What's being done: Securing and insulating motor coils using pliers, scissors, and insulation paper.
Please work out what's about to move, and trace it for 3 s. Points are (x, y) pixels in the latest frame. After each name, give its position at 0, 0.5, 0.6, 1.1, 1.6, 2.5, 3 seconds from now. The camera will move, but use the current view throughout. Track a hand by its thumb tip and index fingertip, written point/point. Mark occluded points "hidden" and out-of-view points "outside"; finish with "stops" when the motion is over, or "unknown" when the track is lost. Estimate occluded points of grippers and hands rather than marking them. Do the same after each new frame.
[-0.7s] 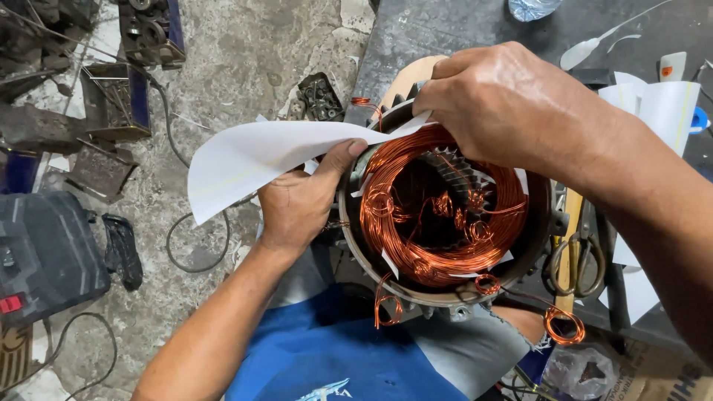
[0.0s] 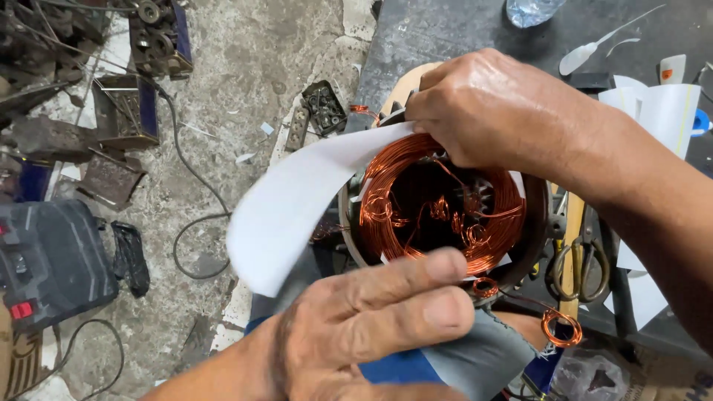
white curved insulation paper: (299, 189) (258, 164) (254, 174) (250, 161) (254, 161) (256, 160) (283, 155)
left hand: (416, 395)/(453, 346) (381, 113)/(380, 133) (387, 113)/(386, 128) (400, 112)/(384, 129) (393, 114)/(387, 132) (402, 123)/(388, 134) (397, 126)/(410, 133)
right hand: (450, 132)/(447, 133) (454, 130)/(449, 132) (453, 124)/(453, 131) (447, 119)/(453, 128) (442, 117)/(455, 129) (447, 117)/(449, 127) (467, 115)/(485, 123)

